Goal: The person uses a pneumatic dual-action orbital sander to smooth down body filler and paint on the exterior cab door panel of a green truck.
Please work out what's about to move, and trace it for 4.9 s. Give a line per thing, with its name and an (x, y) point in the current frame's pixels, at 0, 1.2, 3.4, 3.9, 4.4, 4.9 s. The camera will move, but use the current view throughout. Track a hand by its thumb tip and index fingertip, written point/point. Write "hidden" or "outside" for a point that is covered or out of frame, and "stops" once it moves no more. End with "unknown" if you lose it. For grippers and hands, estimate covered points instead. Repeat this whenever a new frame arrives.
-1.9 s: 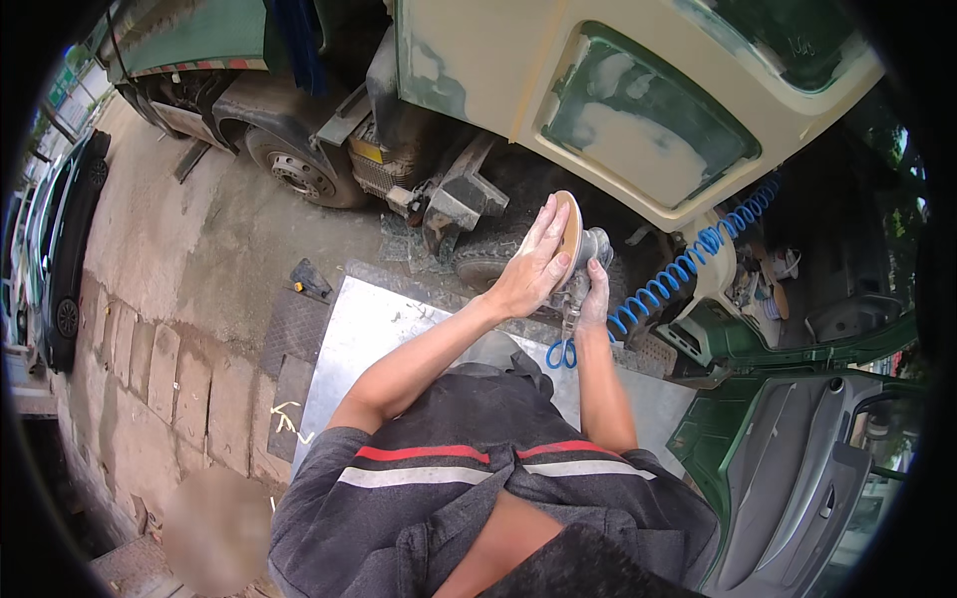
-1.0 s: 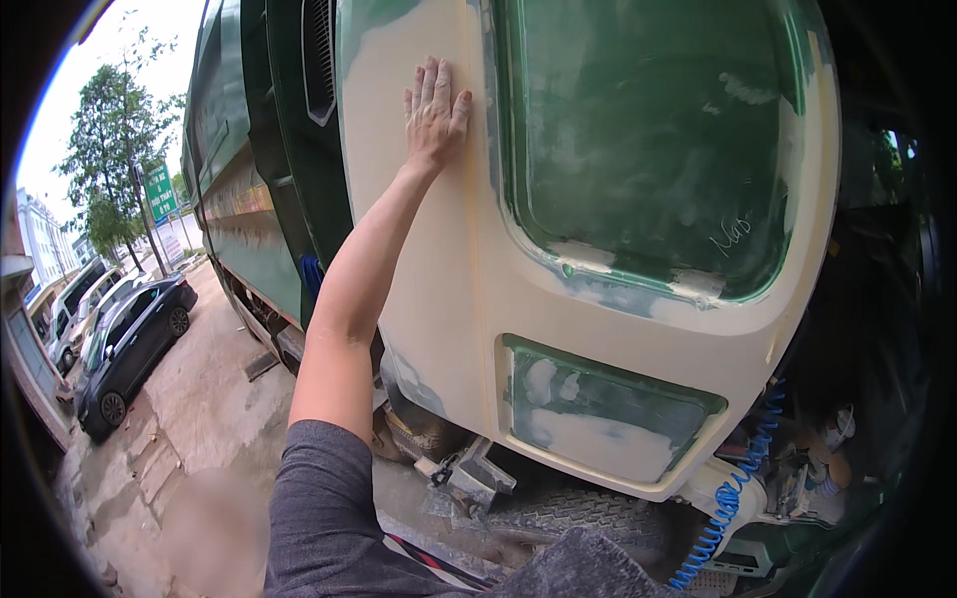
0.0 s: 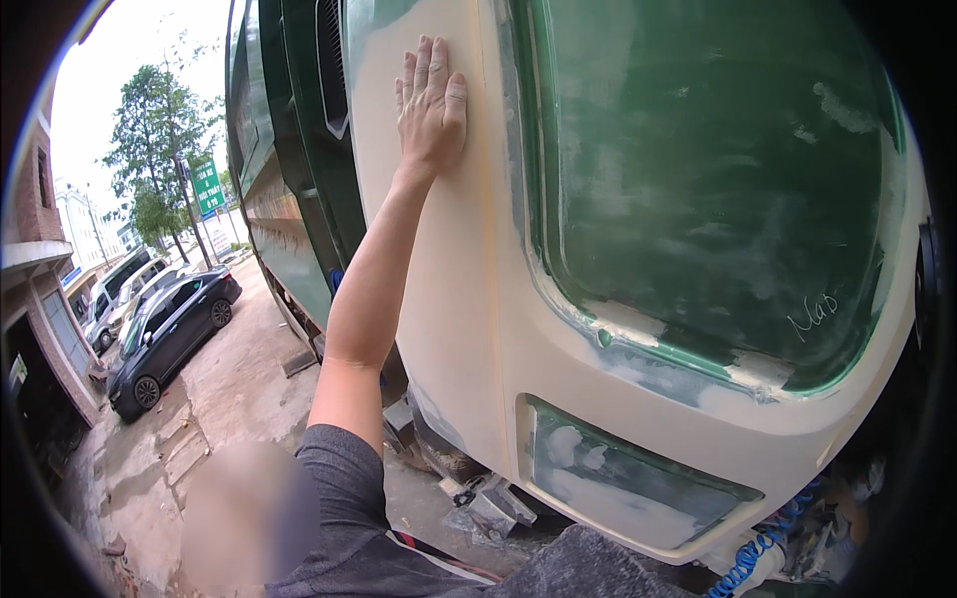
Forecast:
pneumatic orbital sander with pink pad: hidden hidden (517, 564) (461, 452) (494, 351) (507, 351)
left hand: (456, 78)/(437, 41) (448, 55)/(430, 21) (445, 369)/(424, 337) (452, 506)/(449, 488) (357, 581)/(354, 579) (360, 595)/(364, 595)
right hand: (573, 597)/(607, 576) outside/(589, 594) (514, 580)/(539, 555) (465, 484)/(468, 448) (496, 360)/(494, 338) (505, 359)/(509, 340)

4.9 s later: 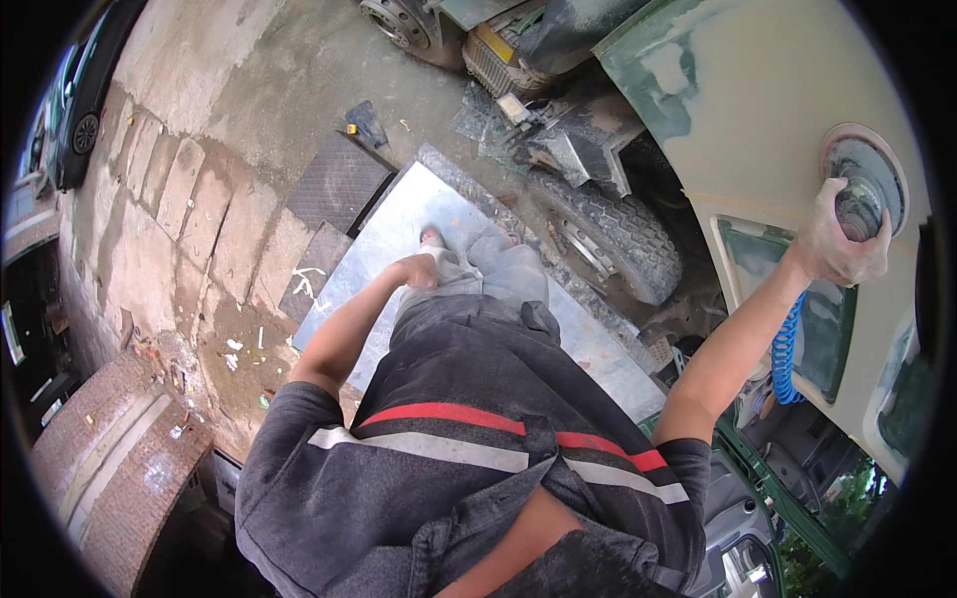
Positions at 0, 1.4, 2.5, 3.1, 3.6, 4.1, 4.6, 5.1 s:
pneumatic orbital sander with pink pad: (861, 191) (785, 165) hidden hidden hidden hidden hidden hidden
left hand: (429, 286)/(430, 281) (740, 195)/(746, 176) unknown
right hand: (845, 176)/(879, 208) (754, 163)/(796, 180) unknown

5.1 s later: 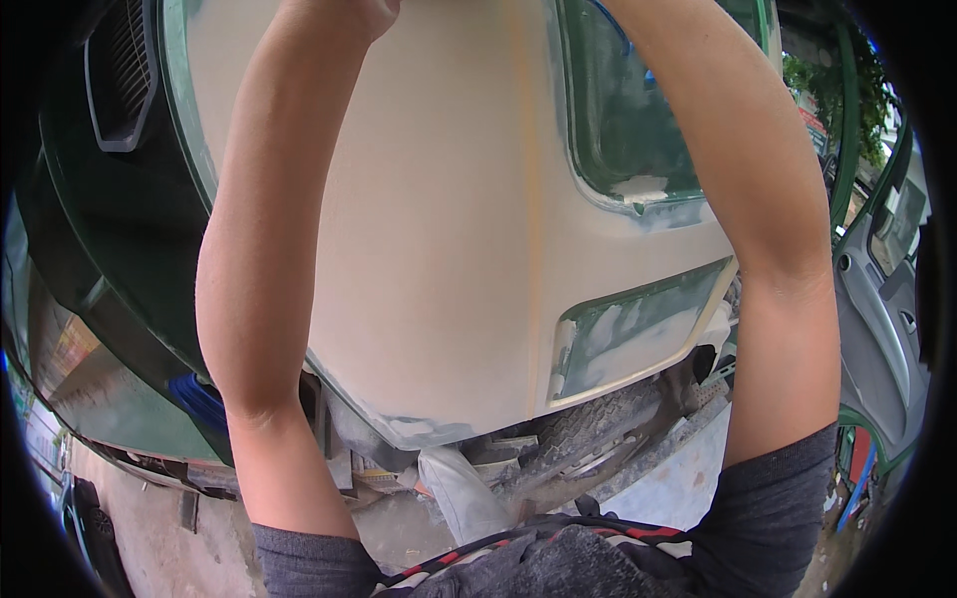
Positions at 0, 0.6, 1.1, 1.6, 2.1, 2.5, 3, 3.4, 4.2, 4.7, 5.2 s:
pneumatic orbital sander with pink pad: hidden hidden (383, 79) (417, 149) (475, 281) (460, 230) (435, 148) (459, 259) (419, 292) (436, 260) (409, 271)
left hand: outside outside (406, 25)/(451, 24) (429, 166)/(486, 178) (477, 328)/(493, 345) (460, 39)/(501, 42) (439, 178)/(482, 216) (458, 319)/(483, 319) (412, 333)/(446, 331) (418, 325)/(451, 309) (393, 334)/(426, 314)
right hand: outside outside (411, 32)/outside (445, 162)/(441, 101) (476, 318)/(473, 276) (465, 44)/outside (451, 185)/(453, 138) (462, 301)/(463, 266) (423, 328)/(416, 289) (433, 300)/(433, 261) (405, 314)/(391, 277)

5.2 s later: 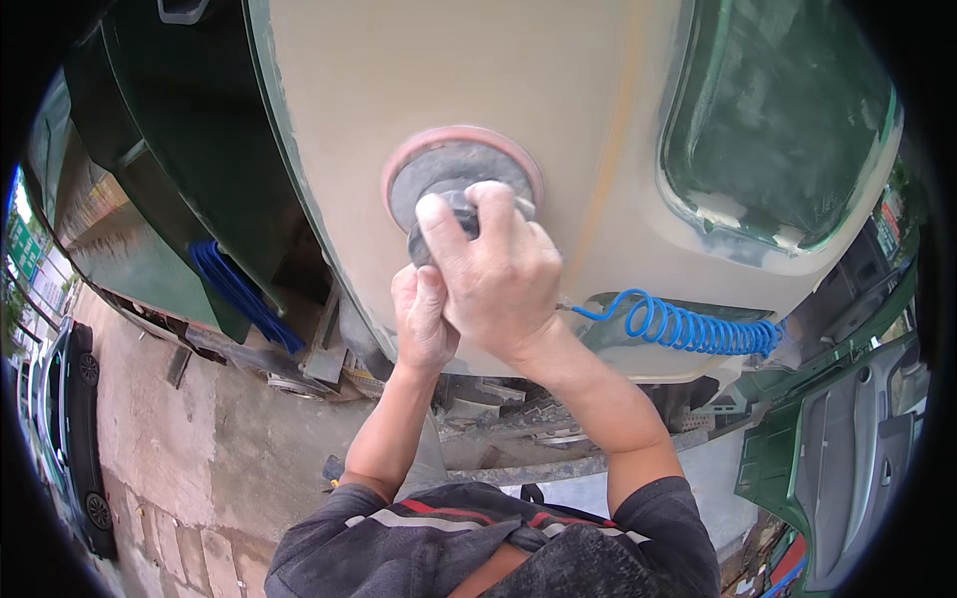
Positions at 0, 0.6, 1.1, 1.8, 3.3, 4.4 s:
pneumatic orbital sander with pink pad: (461, 202) (420, 264) (439, 231) outside (356, 67) (367, 121)
left hand: (422, 260)/(464, 249) (387, 312)/(422, 290) (422, 284)/(464, 276) outside (339, 96)/(420, 85) (355, 188)/(416, 177)
right hand: (442, 244)/(439, 204) (405, 300)/(388, 271) (442, 266)/(419, 231) outside (380, 91)/(356, 34) (379, 162)/(353, 122)

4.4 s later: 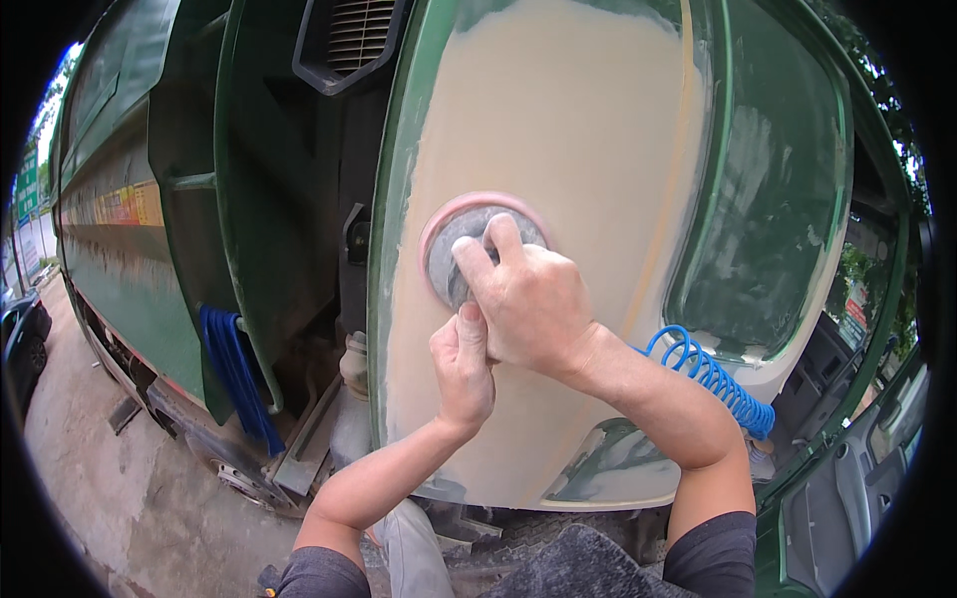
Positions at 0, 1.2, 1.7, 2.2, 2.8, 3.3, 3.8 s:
pneumatic orbital sander with pink pad: (478, 257) hidden (496, 409) hidden hidden (470, 403) (463, 267)
left hand: (456, 309)/(500, 311) (567, 48)/(592, 67) (481, 446)/(504, 453) (488, 173)/(536, 187) (514, 4)/(569, 43) (451, 446)/(481, 434) (442, 265)/(495, 278)

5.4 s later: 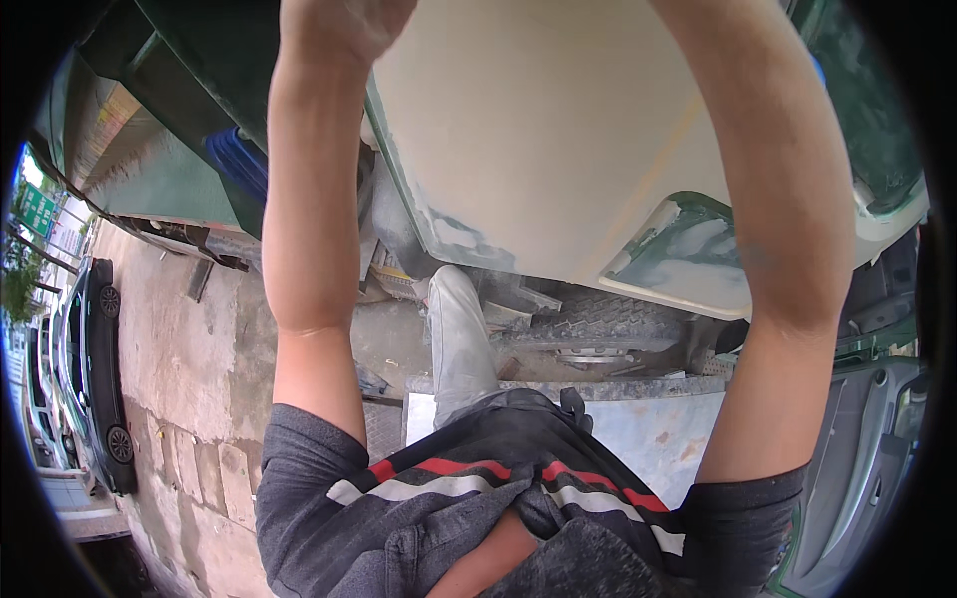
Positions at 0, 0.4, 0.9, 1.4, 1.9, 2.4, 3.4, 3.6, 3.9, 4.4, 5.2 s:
pneumatic orbital sander with pink pad: hidden (469, 109) (517, 27) (525, 116) (529, 184) (544, 128) outside outside (620, 20) outside hidden
left hand: outside (438, 137)/(492, 130) (480, 112)/(524, 84) unknown
right hand: outside (447, 149)/(434, 125) (513, 81)/(506, 47) unknown

